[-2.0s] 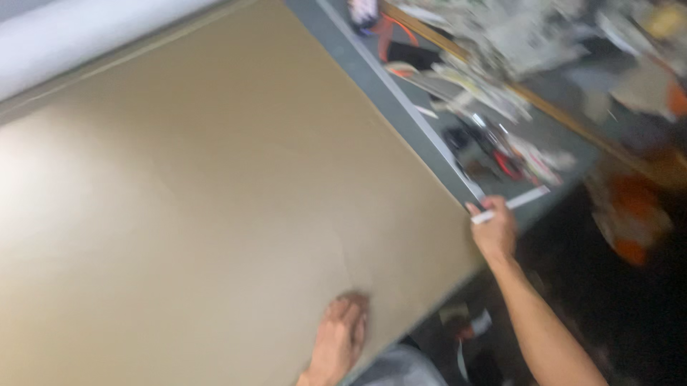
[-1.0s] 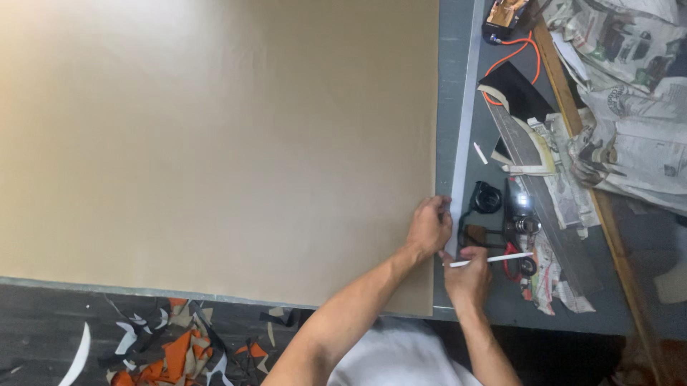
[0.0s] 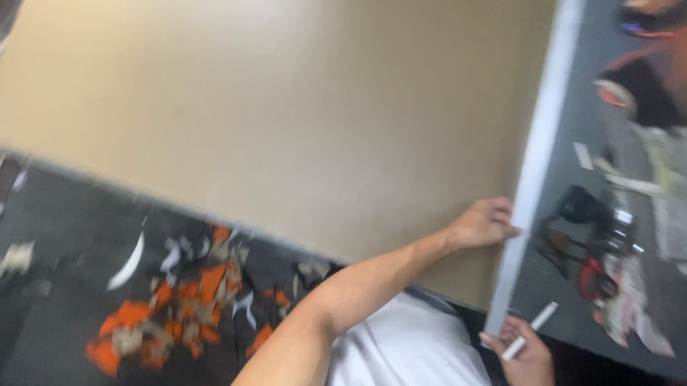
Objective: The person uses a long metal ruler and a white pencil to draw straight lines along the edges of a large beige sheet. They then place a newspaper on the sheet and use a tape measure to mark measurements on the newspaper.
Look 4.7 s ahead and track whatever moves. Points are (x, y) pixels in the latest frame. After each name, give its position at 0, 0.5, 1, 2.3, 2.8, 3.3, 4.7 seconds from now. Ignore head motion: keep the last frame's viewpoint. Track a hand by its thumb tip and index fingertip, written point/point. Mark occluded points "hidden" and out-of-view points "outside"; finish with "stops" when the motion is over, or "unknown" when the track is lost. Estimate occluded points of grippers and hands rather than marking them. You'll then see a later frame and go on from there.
long metal ruler: (540, 145) (320, 175) (291, 228) (289, 230) (272, 233) (286, 234) (277, 235)
white pencil: (530, 330) (566, 278) (526, 285) (535, 316) (532, 322) (535, 318) (515, 332)
left hand: (519, 230)/(516, 221) (288, 162)/(292, 163) (254, 220)/(266, 224) (215, 199)/(179, 208) (210, 207)/(184, 205) (214, 205)/(185, 203) (181, 198)/(159, 204)
right hand: (484, 335)/(496, 317) (515, 294)/(515, 269) (496, 307)/(491, 286) (489, 322)/(498, 299) (483, 319)/(489, 308) (487, 311)/(493, 305) (492, 312)/(488, 308)

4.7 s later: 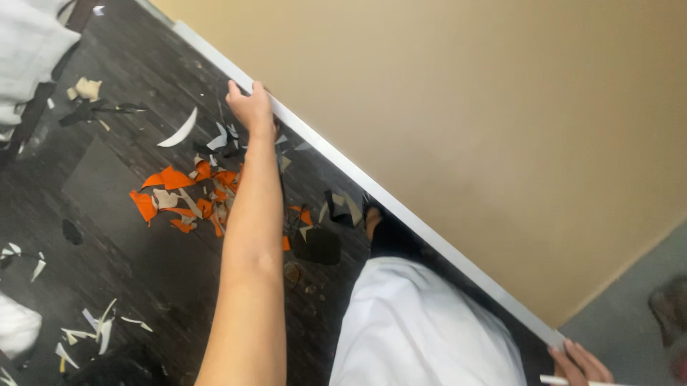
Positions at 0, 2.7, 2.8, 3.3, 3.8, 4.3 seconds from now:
long metal ruler: (346, 166) (346, 156) (350, 163) (359, 171) (330, 140) (290, 117)
white pencil: (580, 383) (611, 375) (612, 372) (619, 378) (630, 378) (360, 111)
left hand: (255, 84)/(231, 82) (242, 77)/(229, 57) unknown
right hand: (557, 348)/(556, 344) (555, 350)/(556, 341) (559, 348)/(561, 342) (561, 348)/(568, 345) (564, 349)/(587, 334) (360, 106)/(350, 106)

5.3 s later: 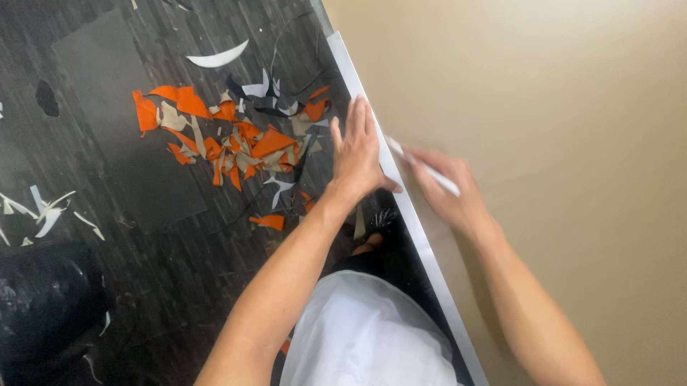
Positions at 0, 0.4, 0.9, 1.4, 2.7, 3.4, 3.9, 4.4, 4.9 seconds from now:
long metal ruler: (408, 212) (396, 190) (387, 178) (409, 221) (463, 347) outside outside (473, 358) (478, 364)
white pencil: (423, 167) (425, 101) (360, 42) (464, 250) outside outside outside outside outside
left hand: (399, 195)/(364, 104) (370, 129)/(359, 84) (366, 129)/(342, 72) (374, 136)/(351, 71) (474, 374)/(457, 335) outside/(479, 362) outside/(473, 355) outside/(470, 352) outside/(477, 356)
right hand: (415, 166)/(407, 150) (407, 90)/(403, 87) (348, 37)/(342, 25) (451, 249)/(441, 236) outside outside outside outside outside

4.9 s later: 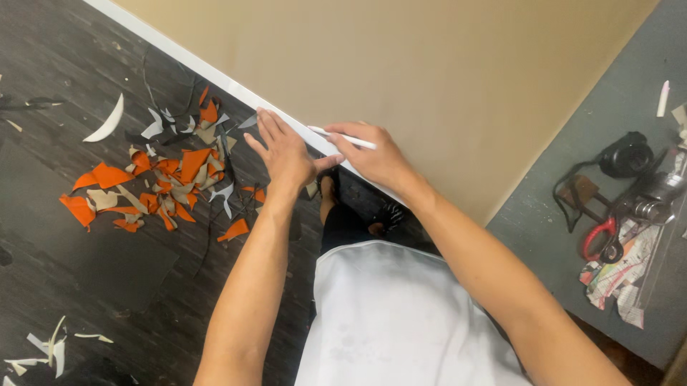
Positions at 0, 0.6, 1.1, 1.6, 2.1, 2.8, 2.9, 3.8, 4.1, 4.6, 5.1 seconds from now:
long metal ruler: (268, 112) (256, 105) (280, 110) (287, 115) (269, 108) (263, 92) (252, 90) outside outside outside outside
white pencil: (342, 137) (561, 271) (545, 239) (521, 246) (346, 131) (526, 230) (509, 232) (250, 82) (237, 58) (213, 71) (145, 36)
left hand: (342, 161)/(271, 109) (341, 164)/(276, 110) (424, 250)/(446, 232) (431, 246)/(456, 222) (429, 249)/(443, 231) (428, 234)/(451, 217) (405, 223)/(422, 203) outside outside outside outside
right hand: (337, 139)/(330, 131) (545, 269)/(535, 246) (538, 232)/(519, 225) (511, 245)/(502, 234) (340, 136)/(336, 129) (493, 245)/(502, 230) (469, 248)/(488, 228) (233, 105)/(229, 86) (219, 82)/(217, 65) (200, 75)/(201, 67) (141, 45)/(137, 28)

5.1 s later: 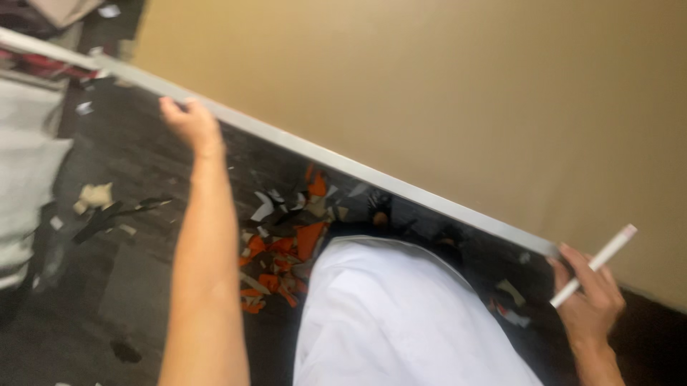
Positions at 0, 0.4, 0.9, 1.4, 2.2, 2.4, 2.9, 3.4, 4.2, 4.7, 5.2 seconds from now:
long metal ruler: (322, 157) (333, 137) (318, 144) (311, 142) (331, 136) (324, 132) (310, 143) (303, 141) (282, 131) (226, 115) (186, 114)
white pencil: (593, 266) (594, 253) (591, 258) (592, 260) (593, 253) (591, 253) (594, 262) (591, 260) (602, 227) (267, 108) (220, 105)
left hand: (188, 99)/(163, 95) (191, 97)/(170, 91) (177, 92)/(162, 93) (178, 89)/(161, 88) (180, 91)/(168, 86) (181, 91)/(168, 87) (183, 93)/(166, 91) (185, 97)/(174, 96) (246, 124)/(168, 81) (237, 124)/(155, 81) (227, 122)/(147, 86)
right hand: (555, 261)/(564, 252) (565, 246)/(568, 236) (559, 256)/(560, 252) (559, 257)/(559, 253) (558, 249)/(562, 241) (556, 244)/(561, 240) (560, 257)/(562, 251) (559, 255)/(559, 252) (564, 232)/(567, 217) (265, 114)/(251, 101) (219, 110)/(203, 99)

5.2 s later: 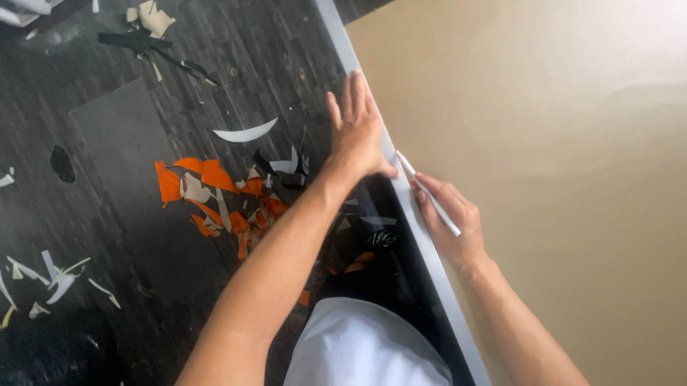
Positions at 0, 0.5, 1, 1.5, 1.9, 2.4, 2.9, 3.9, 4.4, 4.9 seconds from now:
long metal ruler: (399, 182) (389, 183) (396, 182) (384, 165) (401, 189) (427, 228) (442, 266) (488, 350) outside outside
white pencil: (428, 193) (366, 46) (395, 84) (364, 47) (430, 161) (466, 222) (459, 237) outside outside outside
left hand: (394, 177)/(359, 80) (392, 179)/(357, 82) (389, 149)/(355, 69) (385, 149)/(360, 57) (386, 149)/(371, 68) (416, 198)/(361, 154) (450, 296)/(455, 282) (457, 340)/(446, 347) outside outside
right hand: (421, 193)/(418, 173) (359, 44)/(355, 31) (389, 84)/(385, 64) (355, 48)/(352, 31) (424, 164)/(415, 149) (459, 224)/(452, 201) (456, 246)/(448, 221) outside outside outside

